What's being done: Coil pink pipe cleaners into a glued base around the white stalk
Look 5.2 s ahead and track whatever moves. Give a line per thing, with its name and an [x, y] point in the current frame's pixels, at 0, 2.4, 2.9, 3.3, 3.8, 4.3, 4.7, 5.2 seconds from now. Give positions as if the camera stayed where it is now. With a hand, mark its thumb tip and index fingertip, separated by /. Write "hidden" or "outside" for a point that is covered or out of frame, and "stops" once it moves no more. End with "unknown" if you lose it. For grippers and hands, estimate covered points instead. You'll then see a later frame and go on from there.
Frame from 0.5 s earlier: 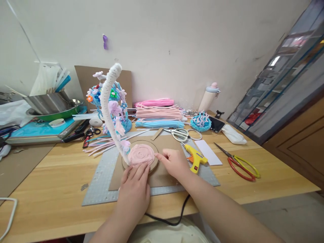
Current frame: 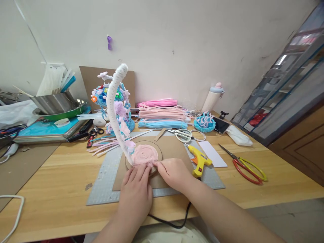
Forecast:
white pipe-cleaner stalk with flowers on pink coiled base: [119, 138] [113, 130] [115, 131] [118, 133] [121, 135] stops
right hand: [157, 163]/[159, 172] [235, 211]/[235, 217] outside/[203, 242] [214, 218]/[208, 216] [211, 232]/[210, 234] [165, 164]/[155, 158] [162, 167]/[153, 154] [164, 156]/[155, 140]

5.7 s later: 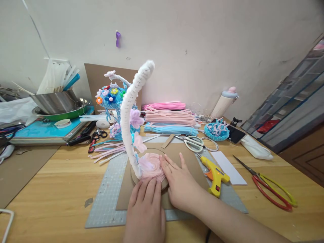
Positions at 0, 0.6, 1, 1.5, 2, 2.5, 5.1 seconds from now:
yellow hot glue gun: [215, 173] [215, 173] [215, 173] [215, 173] [215, 173] [215, 173] [219, 164]
right hand: [170, 188]/[159, 158] [172, 186]/[160, 157] [180, 186]/[164, 171] [181, 192]/[162, 175] [178, 179]/[177, 179] [178, 165]/[179, 173] [219, 173]/[213, 171]

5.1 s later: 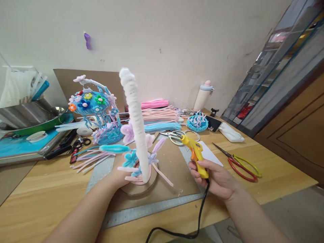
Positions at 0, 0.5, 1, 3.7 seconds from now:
yellow hot glue gun: [196, 154] [190, 169] [166, 167] [174, 186]
right hand: [195, 162]/[192, 162] [180, 172]/[178, 180] [163, 175]/[159, 166] [168, 195]/[164, 188]

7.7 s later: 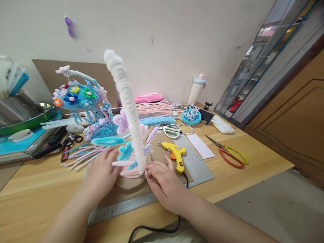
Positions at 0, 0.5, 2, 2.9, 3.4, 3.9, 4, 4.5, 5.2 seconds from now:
left hand: [120, 162]/[122, 154] [117, 170]/[121, 158] [124, 197]/[139, 178] [122, 197]/[139, 178] [123, 197]/[138, 178] [122, 191]/[133, 184] [122, 190]/[133, 183] [122, 185]/[131, 181] [133, 198]/[138, 179]
right hand: [151, 180]/[149, 183] [152, 191]/[141, 185] [161, 183]/[144, 170] [162, 181]/[145, 167] [159, 183]/[141, 174] [159, 182]/[141, 174] [159, 182]/[141, 174] [159, 182]/[141, 174] [156, 184]/[141, 175]

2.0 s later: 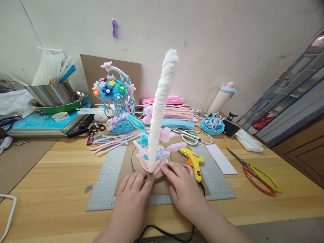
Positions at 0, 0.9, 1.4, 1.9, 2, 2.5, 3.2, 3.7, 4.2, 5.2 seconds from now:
left hand: [139, 189]/[155, 175] [138, 189]/[154, 175] [138, 189]/[155, 175] [139, 184]/[149, 179] [138, 182]/[148, 178] [139, 178]/[147, 176] [148, 193]/[154, 176] [150, 193]/[157, 174] [149, 194]/[155, 174] [127, 171]/[134, 154]
right hand: [176, 185]/[160, 168] [177, 184]/[161, 165] [173, 185]/[157, 171] [173, 184]/[157, 172] [174, 184]/[157, 172] [174, 184]/[157, 172] [170, 186]/[157, 172] [170, 185]/[157, 172] [170, 185]/[157, 171] [160, 192]/[150, 176]

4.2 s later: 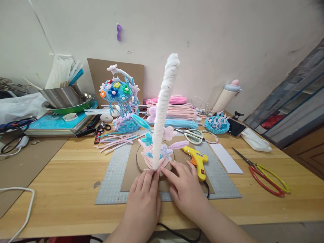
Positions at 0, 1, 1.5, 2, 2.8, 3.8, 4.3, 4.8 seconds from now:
white pipe-cleaner stalk with flowers on pink coiled base: [157, 136] [157, 139] [158, 140] [167, 139] [166, 138] [163, 139] [164, 142] [167, 139]
left hand: [153, 190]/[160, 172] [132, 168]/[139, 152] [137, 179]/[140, 157] unknown
right hand: [174, 182]/[161, 169] [164, 189]/[154, 173] [167, 187]/[157, 173] [175, 177]/[160, 173] [178, 183]/[160, 170] [176, 185]/[158, 168] stops

